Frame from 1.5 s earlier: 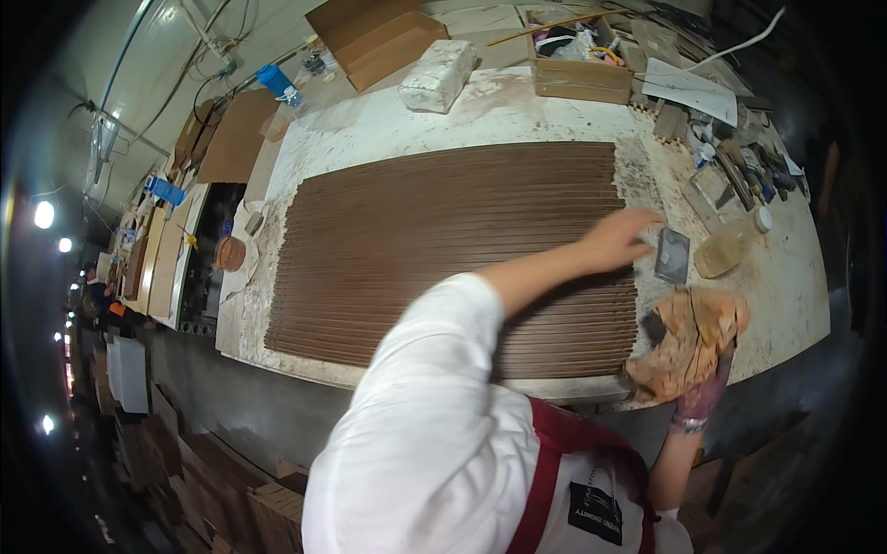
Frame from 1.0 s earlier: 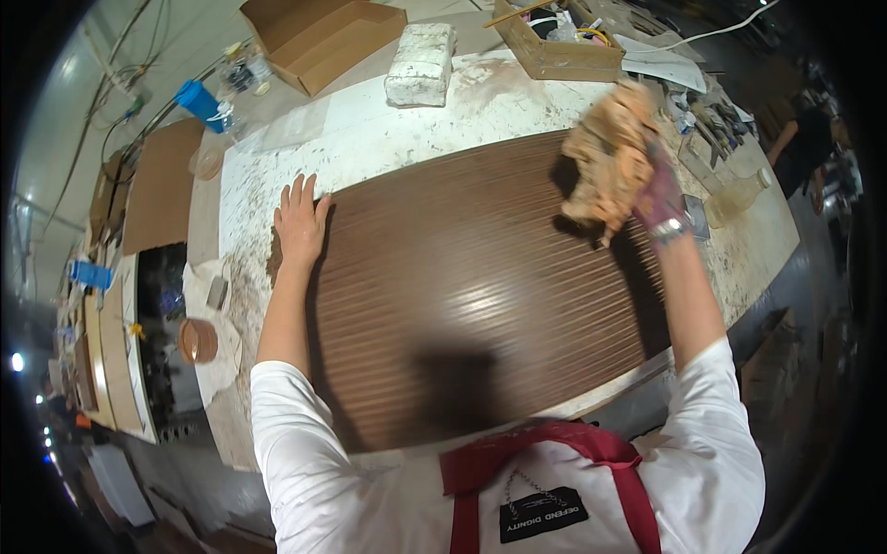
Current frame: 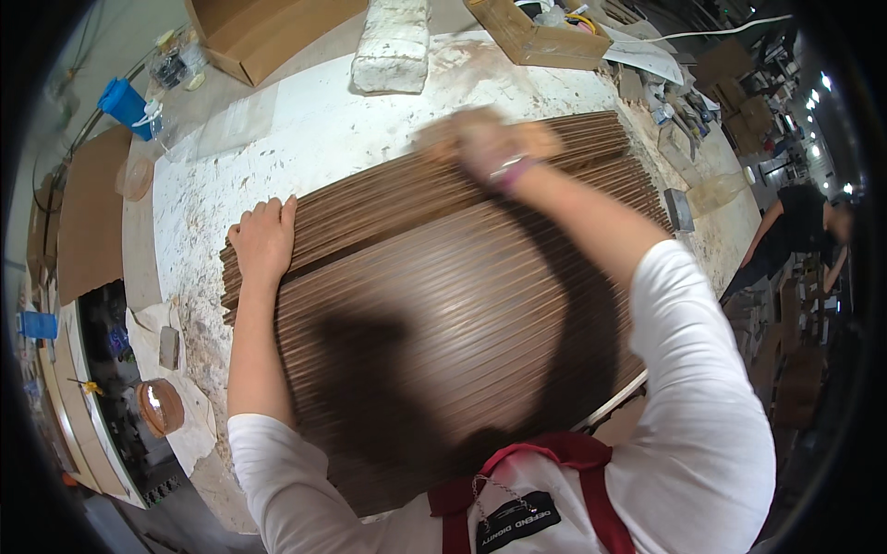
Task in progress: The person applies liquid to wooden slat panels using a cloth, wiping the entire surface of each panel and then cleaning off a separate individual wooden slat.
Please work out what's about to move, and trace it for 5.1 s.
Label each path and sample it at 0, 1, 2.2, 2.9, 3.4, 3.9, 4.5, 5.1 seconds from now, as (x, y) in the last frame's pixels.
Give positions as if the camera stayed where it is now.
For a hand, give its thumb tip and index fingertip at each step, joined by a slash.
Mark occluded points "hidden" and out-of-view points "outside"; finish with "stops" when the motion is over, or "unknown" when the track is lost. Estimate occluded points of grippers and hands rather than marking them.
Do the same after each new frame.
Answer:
orange stained cloth: (464, 136) (546, 120) (611, 107) (415, 144) (379, 165) (344, 163) (380, 151) (504, 440)
long brown wooden slat: hidden hidden hidden hidden (393, 168) (376, 165) (390, 161) (524, 433)
left hand: (291, 201)/(278, 216) (288, 200)/(279, 216) (267, 202)/(259, 220) (291, 201)/(278, 217) (248, 237)/(248, 244) (234, 232)/(239, 220) (223, 246)/(214, 231) (367, 512)/(351, 504)
right hand: (442, 137)/(436, 145) (543, 121)/(541, 119) (602, 108)/(601, 108) (410, 157)/(402, 150) (393, 166)/(376, 156) (360, 165)/(346, 147) (408, 167)/(382, 131) (535, 434)/(516, 430)

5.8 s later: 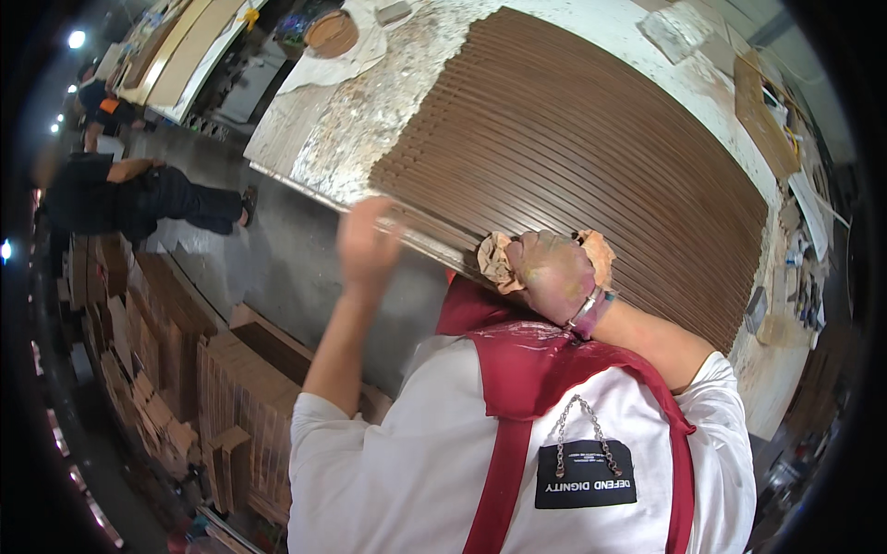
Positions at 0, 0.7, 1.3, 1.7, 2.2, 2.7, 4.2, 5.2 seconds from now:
orange stained cloth: (504, 260) (654, 374) (656, 316) (667, 273) (529, 216) (476, 236) (394, 190) (441, 197)
long brown wooden slat: (534, 288) (567, 295) (635, 271) (597, 235) (570, 260) (578, 258) (558, 268) (557, 271)
panel of brown wooden slats: (582, 173) (582, 173) (633, 181) (602, 136) stops
left hand: (412, 231)/(406, 209) (502, 276)/(536, 242) (528, 212)/(554, 178) (540, 234)/(564, 223) (574, 265)/(578, 248) (584, 271)/(590, 251) stops
right hand: (516, 274)/(520, 257) (648, 376)/(648, 359) (658, 314)/(657, 315) (684, 265)/(671, 239) (554, 233)/(533, 196) (485, 245)/(464, 230) (412, 201)/(418, 183) (434, 199)/(444, 186)

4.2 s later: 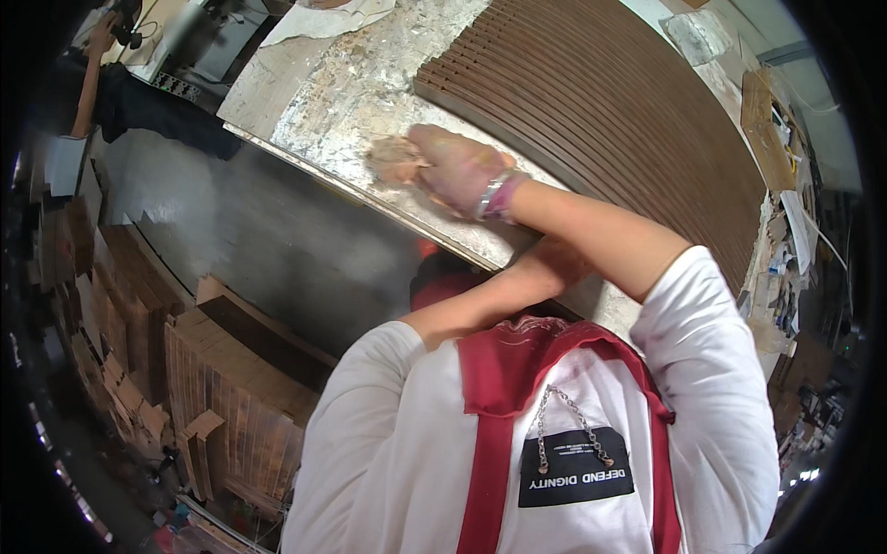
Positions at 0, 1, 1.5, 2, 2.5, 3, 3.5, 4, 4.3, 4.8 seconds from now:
orange stained cloth: (399, 162) (453, 175) (460, 174) (412, 153) (456, 164) (396, 142) (648, 198) (539, 196) (474, 185) (552, 216)
long brown wooden slat: (568, 260) (567, 262) (581, 261) (579, 249) (584, 257) (567, 253) (578, 244) (597, 254) (584, 245) (602, 262)
left hand: (587, 263)/(606, 241) (588, 263)/(604, 242) (586, 264)/(606, 244) (591, 260)/(608, 241) (589, 260)/(608, 241) (594, 254)/(605, 238) (430, 191)/(410, 144) (435, 193)/(437, 179) (442, 189)/(442, 173) (423, 186)/(426, 172)
right hand: (421, 176)/(427, 156) (447, 176)/(455, 161) (465, 182)/(469, 162) (419, 169)/(434, 152) (443, 164)/(456, 146) (407, 148)/(411, 135) (665, 194)/(654, 161) (539, 220)/(544, 212) (454, 194)/(460, 197) (554, 230)/(560, 228)

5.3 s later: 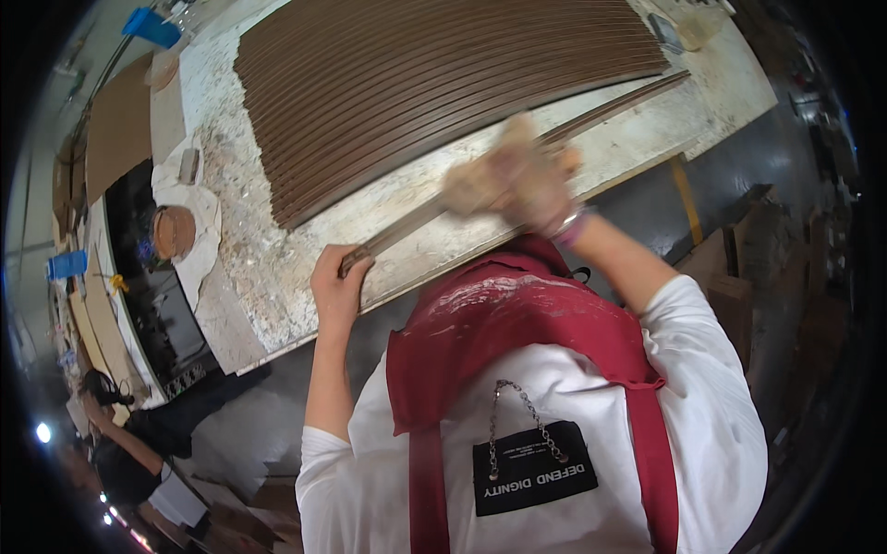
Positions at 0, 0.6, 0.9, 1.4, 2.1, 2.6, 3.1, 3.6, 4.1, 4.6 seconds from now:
orange stained cloth: (492, 173) (491, 160) (386, 208) (447, 191) (627, 97) (631, 95) (665, 78) (711, 87) (677, 87) (690, 102)
long brown wooden slat: (516, 159) (518, 154) (491, 177) (502, 170) (550, 149) (571, 138) (598, 127) (620, 117) stops
left hand: (366, 258)/(357, 251) (377, 246)/(367, 239) (383, 240)/(374, 230) (360, 264)/(350, 254) (348, 263)/(339, 245) (450, 203)/(434, 194) (436, 211)/(423, 197) (452, 203)/(438, 177) (529, 161)/(524, 150) (509, 172)/(514, 152)
right hand: (487, 181)/(487, 167) (511, 167)/(499, 159) (390, 241)/(378, 238) (466, 191)/(452, 178) (616, 106)/(614, 100) (621, 97)/(617, 106) (660, 83)/(665, 82) (702, 79)/(695, 68) (667, 85)/(665, 85) (691, 98)/(689, 91)

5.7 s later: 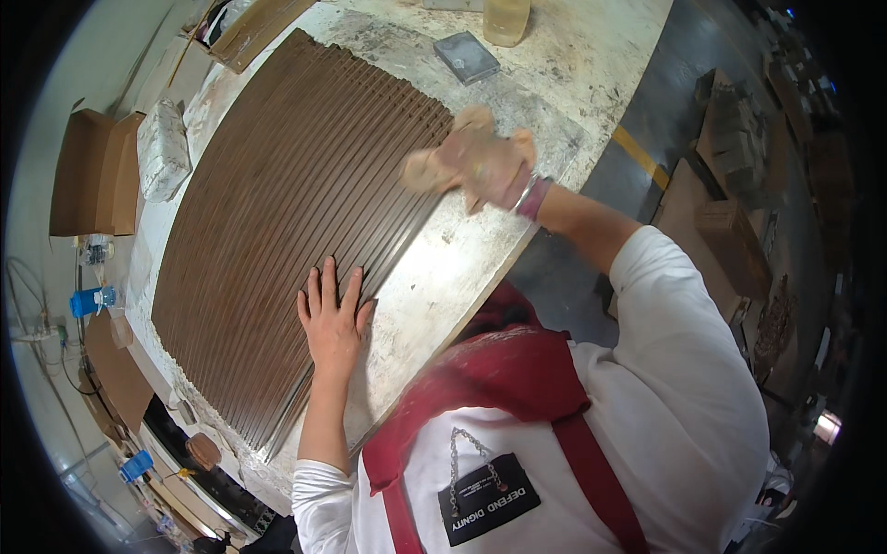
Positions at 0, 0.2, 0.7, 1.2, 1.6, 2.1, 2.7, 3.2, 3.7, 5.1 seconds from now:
orange stained cloth: (450, 163) (518, 119) (508, 134) (508, 163) (508, 164) (539, 139) (517, 142) (496, 161) (508, 155) (578, 113)
long brown wooden slat: (374, 288) (370, 283) (383, 284) (414, 295) (413, 299) (414, 300) (396, 323) (389, 329) (406, 309) (535, 195)
left hand: (365, 305)/(351, 270) (359, 306)/(358, 274) (367, 324)/(379, 292) (400, 312)/(401, 286) (398, 311)/(400, 283) (400, 304)/(400, 279) (403, 296)/(405, 268) (406, 301)/(405, 272) (406, 299)/(404, 272) (564, 83)/(551, 75)
right hand: (452, 149)/(450, 142) (509, 101)/(511, 85) (504, 116)/(509, 98) (511, 183)/(503, 155) (507, 170)/(502, 143) (524, 126)/(517, 120) (513, 131)/(512, 114) (497, 138)/(498, 115) (505, 140)/(509, 115) (630, 95)/(594, 75)

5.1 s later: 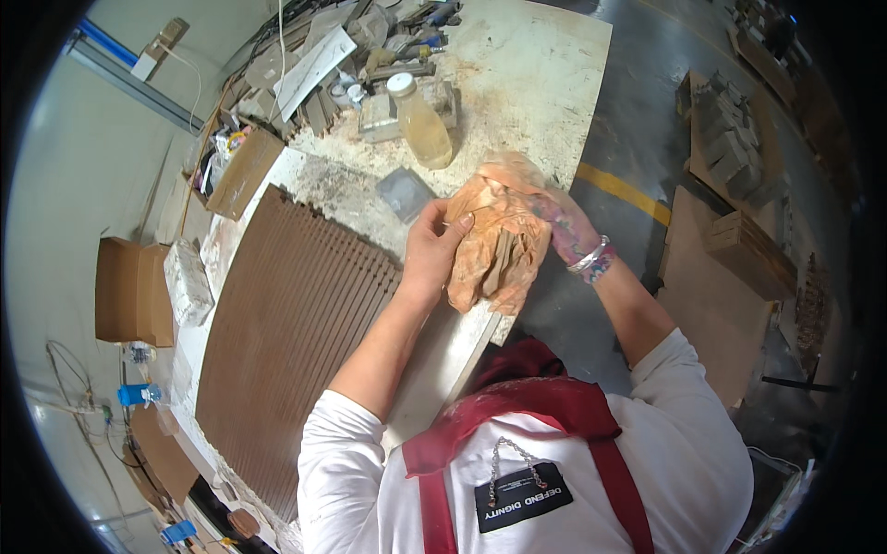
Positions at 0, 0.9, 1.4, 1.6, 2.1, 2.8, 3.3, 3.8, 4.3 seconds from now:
orange stained cloth: (496, 238) (556, 201) (546, 207) (536, 206) (553, 227) (496, 242) (410, 280) (417, 252) (395, 286)
long brown wooden slat: (441, 367) (441, 367) (441, 367) (441, 367) (441, 367) (373, 424) stops
plastic bottle of yellowish liquid: (421, 125) (485, 149) (467, 145) (467, 156) (416, 131) (406, 146) stops
left hand: (473, 217)/(467, 206) (466, 164)/(473, 125) (446, 156)/(494, 142) (447, 166)/(484, 141) (432, 143)/(401, 114) (389, 431)/(378, 416) (367, 379)/(349, 350) unknown
right hand: (544, 202)/(513, 186) (580, 189)/(561, 178) (576, 186)/(560, 170) (564, 181)/(552, 163) (589, 209)/(564, 193) (511, 217)/(493, 211) (426, 278)/(405, 269) (414, 261)/(404, 247) (411, 270)/(397, 262)

